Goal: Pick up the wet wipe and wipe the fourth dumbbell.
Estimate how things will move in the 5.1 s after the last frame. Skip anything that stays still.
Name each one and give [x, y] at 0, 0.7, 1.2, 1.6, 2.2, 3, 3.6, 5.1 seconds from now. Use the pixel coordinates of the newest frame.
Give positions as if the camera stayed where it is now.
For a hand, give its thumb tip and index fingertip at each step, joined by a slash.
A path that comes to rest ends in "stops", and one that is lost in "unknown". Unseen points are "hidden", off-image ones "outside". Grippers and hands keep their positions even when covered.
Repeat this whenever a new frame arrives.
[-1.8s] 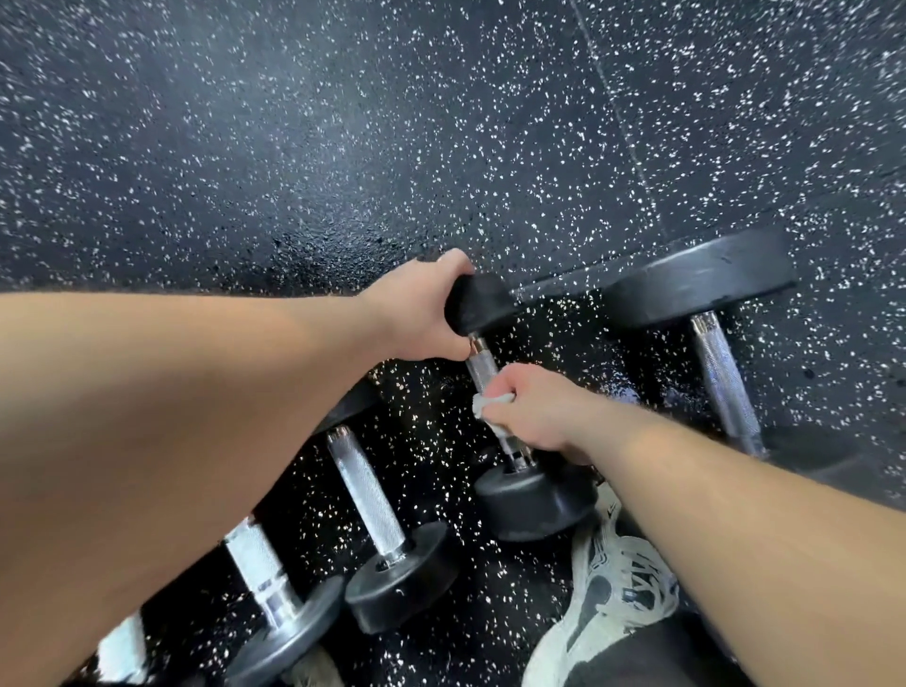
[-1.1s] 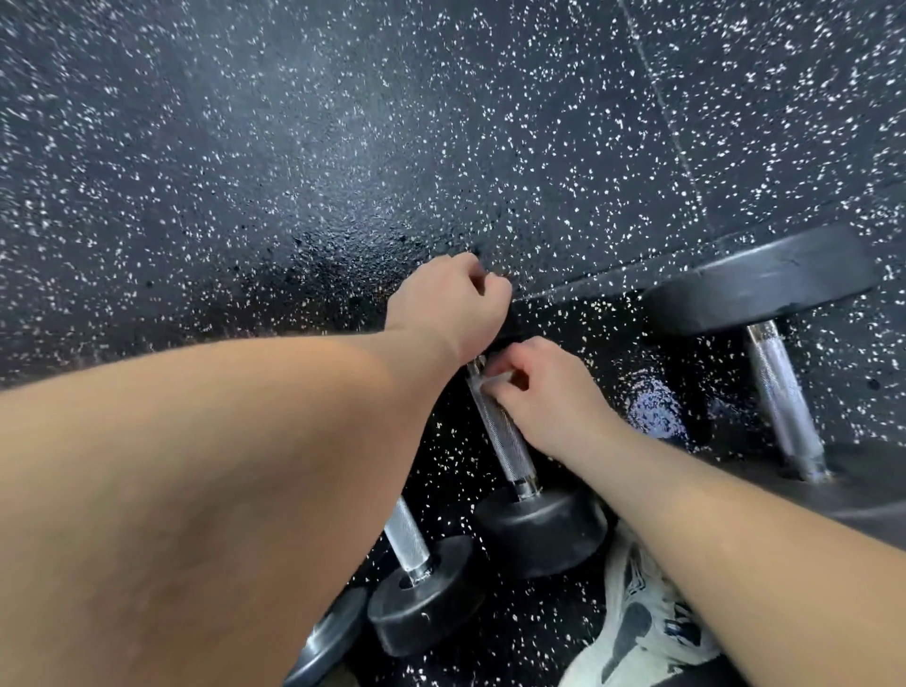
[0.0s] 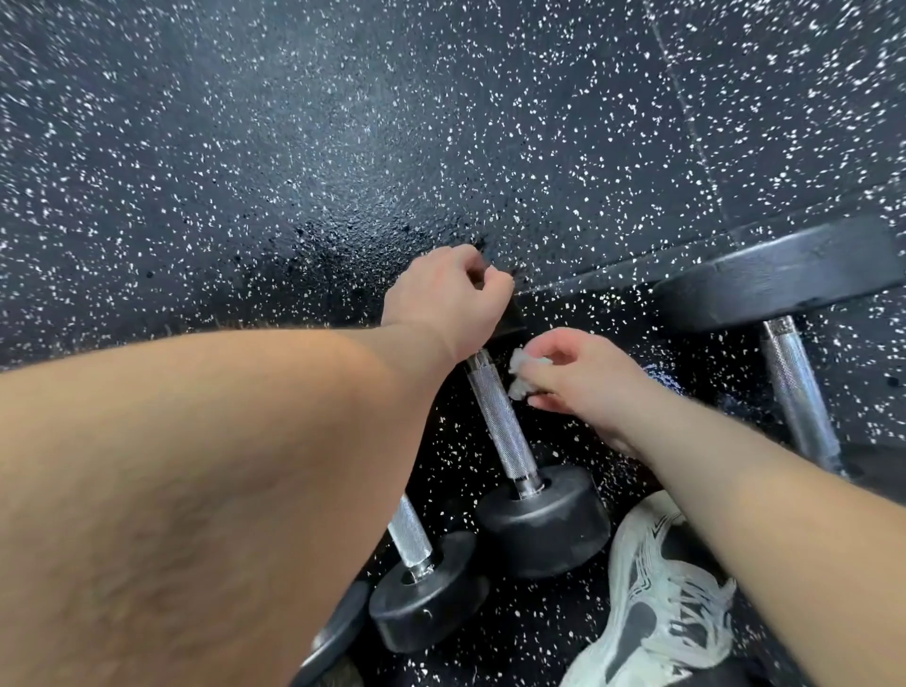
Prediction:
small white wet wipe: [524, 373] [521, 435] [516, 409] [521, 411] [515, 424] [529, 479] [519, 392] [515, 410]
left hand: [491, 266]/[478, 290] [488, 270]/[473, 295] [523, 288]/[487, 289] [515, 349]/[503, 281] [545, 281]/[506, 271] [532, 280]/[511, 292] [530, 276]/[510, 291] [531, 352]/[506, 277]
right hand: [507, 365]/[513, 370] [512, 443]/[514, 438] [512, 430]/[513, 424] [520, 413]/[522, 412] [516, 423]/[505, 415] [530, 462]/[516, 480] [511, 379]/[507, 377] [507, 397]/[489, 405]

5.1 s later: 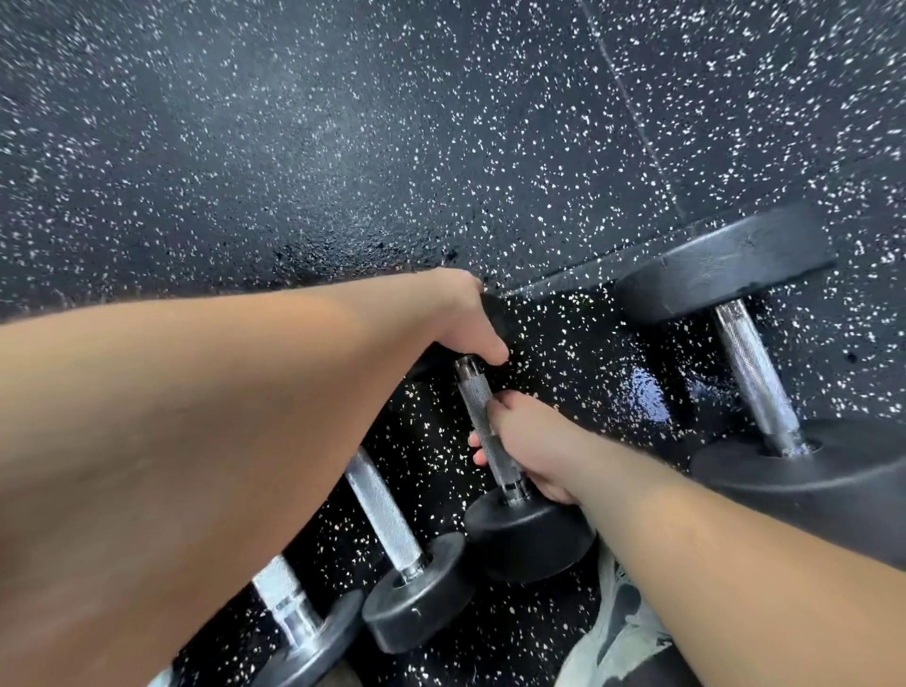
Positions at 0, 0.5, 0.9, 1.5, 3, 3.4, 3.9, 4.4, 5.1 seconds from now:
small white wet wipe: [494, 411] [484, 406] [475, 402] [460, 395] [488, 432] [496, 421] [476, 424] [499, 409] [501, 408]
small black dumbbell with chrome handle: [490, 428] [513, 406] [482, 421] [478, 426] [477, 423] [477, 424] [477, 424] [514, 415] [489, 420]
left hand: [502, 354]/[476, 285] [478, 353]/[473, 284] [482, 280]/[467, 286] [458, 279]/[452, 294] [458, 281]/[451, 297] [461, 282]/[454, 297] [500, 348]/[456, 288] [500, 345]/[500, 269] [479, 272]/[463, 291]
right hand: [485, 399]/[469, 408] [510, 387]/[512, 393] [524, 373]/[522, 388] [465, 391]/[457, 391] [477, 435]/[493, 432] [478, 413]/[490, 413] [471, 410]/[473, 411] [508, 396]/[507, 398] [500, 397]/[503, 403]

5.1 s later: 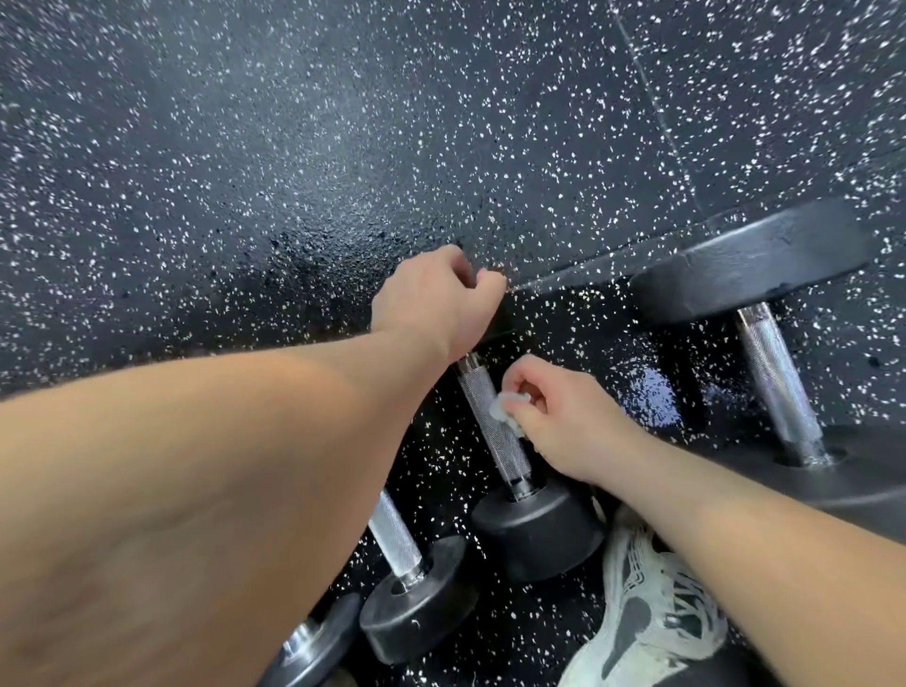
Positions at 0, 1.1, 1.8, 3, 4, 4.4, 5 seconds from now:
small white wet wipe: [507, 409] [529, 465] [489, 388] [495, 395] [498, 417] [519, 456] [512, 418]
left hand: [486, 266]/[469, 285] [480, 271]/[462, 292] [475, 274]/[458, 297] stops
right hand: [505, 397]/[508, 404] [524, 472]/[528, 469] [489, 374]/[475, 367] [492, 395]/[490, 394] [480, 395]/[463, 440] [503, 459]/[519, 463] [521, 404]/[511, 420]

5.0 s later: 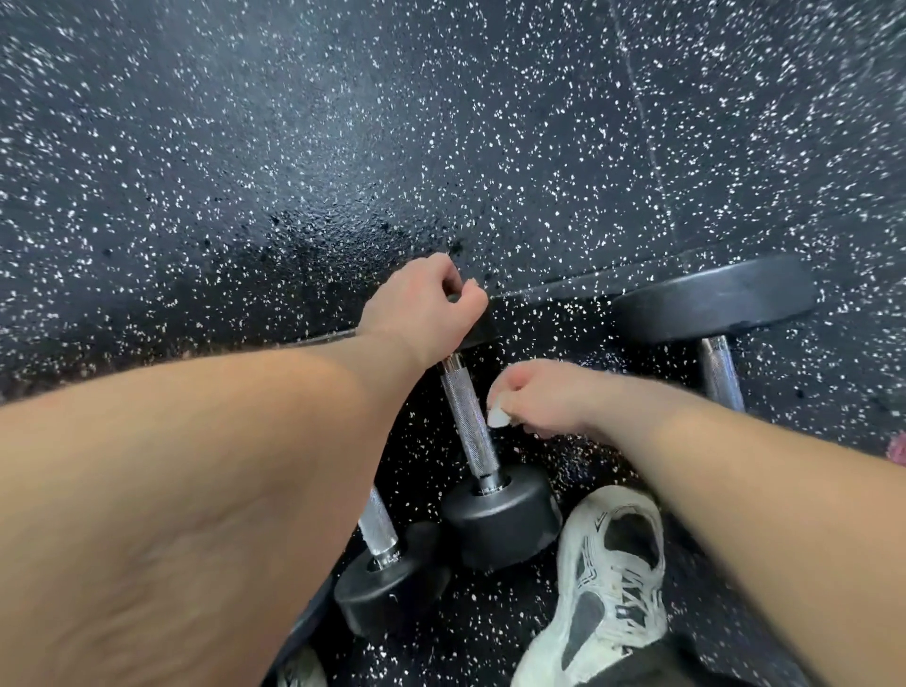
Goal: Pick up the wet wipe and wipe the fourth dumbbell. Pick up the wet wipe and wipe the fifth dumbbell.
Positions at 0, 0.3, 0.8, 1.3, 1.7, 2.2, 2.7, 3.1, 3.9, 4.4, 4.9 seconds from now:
small white wet wipe: [498, 415] [509, 392] [677, 453] outside outside outside [892, 394] [758, 375] [721, 352] [714, 347] [695, 350]
small black dumbbell with chrome handle: [469, 418] [472, 422] [561, 547] [561, 547] [561, 547] [561, 547] [561, 547] [561, 547] [561, 547] [561, 547] hidden
left hand: [475, 280]/[458, 295] [473, 324]/[458, 307] [662, 443]/[645, 455] outside outside outside [905, 417]/[829, 417] [740, 382]/[729, 401] [801, 227]/[771, 233] [801, 239]/[785, 250] [814, 239]/[778, 259]
right hand: [508, 403]/[497, 417] [522, 377]/[498, 392] [706, 517]/[654, 439] outside outside outside outside [804, 376]/[777, 366] [761, 333]/[777, 344] [731, 340]/[703, 344] [727, 339]/[688, 352]

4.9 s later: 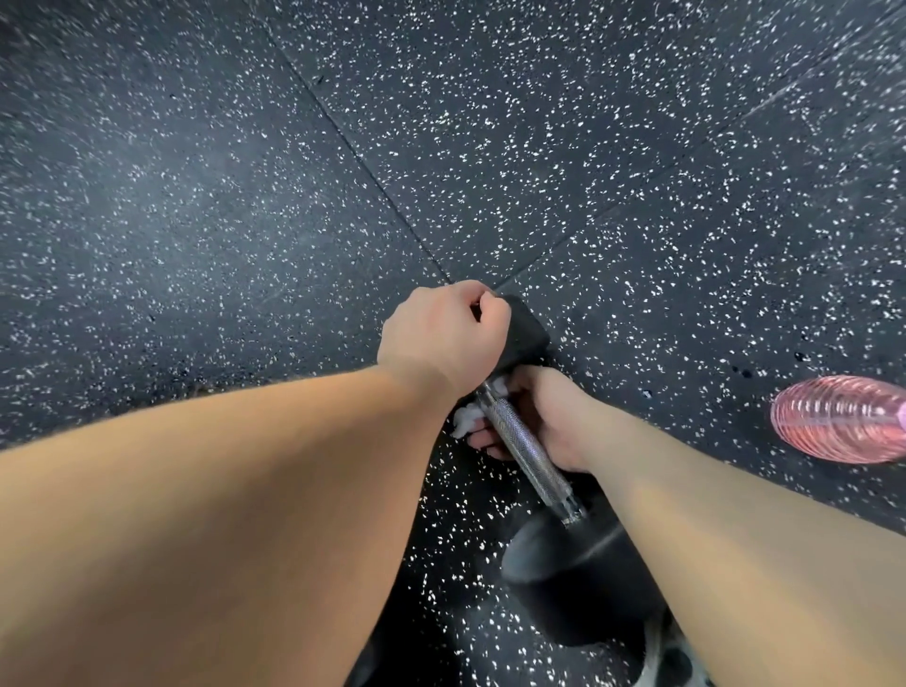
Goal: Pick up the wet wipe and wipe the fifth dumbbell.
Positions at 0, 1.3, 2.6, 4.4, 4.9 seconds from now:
small white wet wipe: [473, 415] [481, 394] [479, 394] hidden [574, 487]
right hand: [502, 390]/[465, 419] [472, 403]/[472, 419] [476, 403]/[481, 407] unknown

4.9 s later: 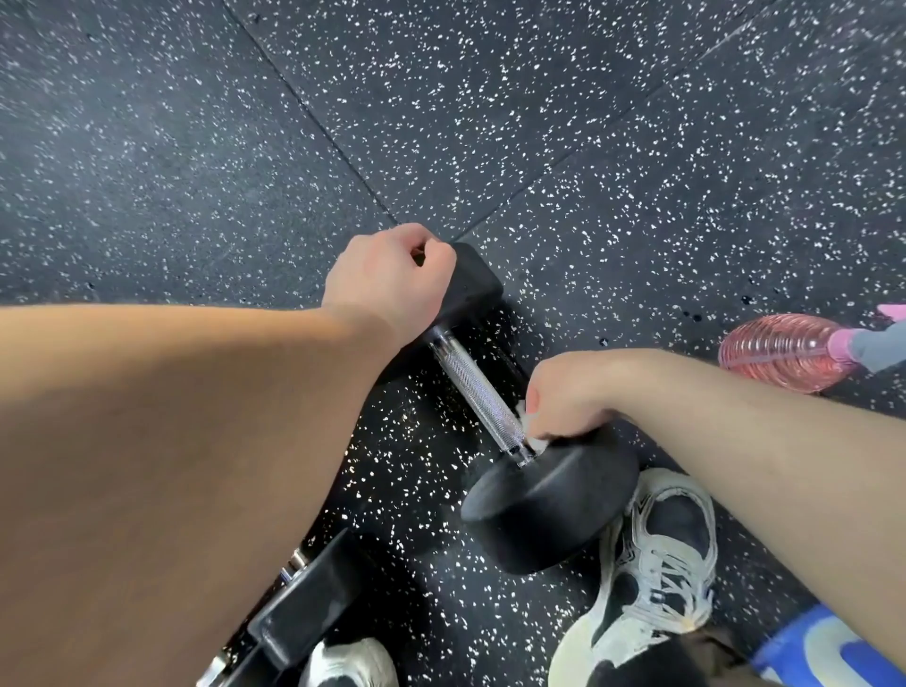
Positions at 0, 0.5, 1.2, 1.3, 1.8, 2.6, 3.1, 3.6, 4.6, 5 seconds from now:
small white wet wipe: [529, 429] [520, 420] [529, 460] [529, 459] [504, 460] [515, 466] [518, 462] [512, 459] [514, 441] [515, 434]
right hand: [542, 430]/[560, 440] [498, 470]/[538, 429] [499, 474]/[515, 416] [499, 470]/[501, 400] [516, 472]/[494, 419] [482, 466]/[512, 445] [489, 468]/[501, 450] [493, 477]/[507, 447] [525, 443]/[524, 433] [525, 455]/[522, 419]

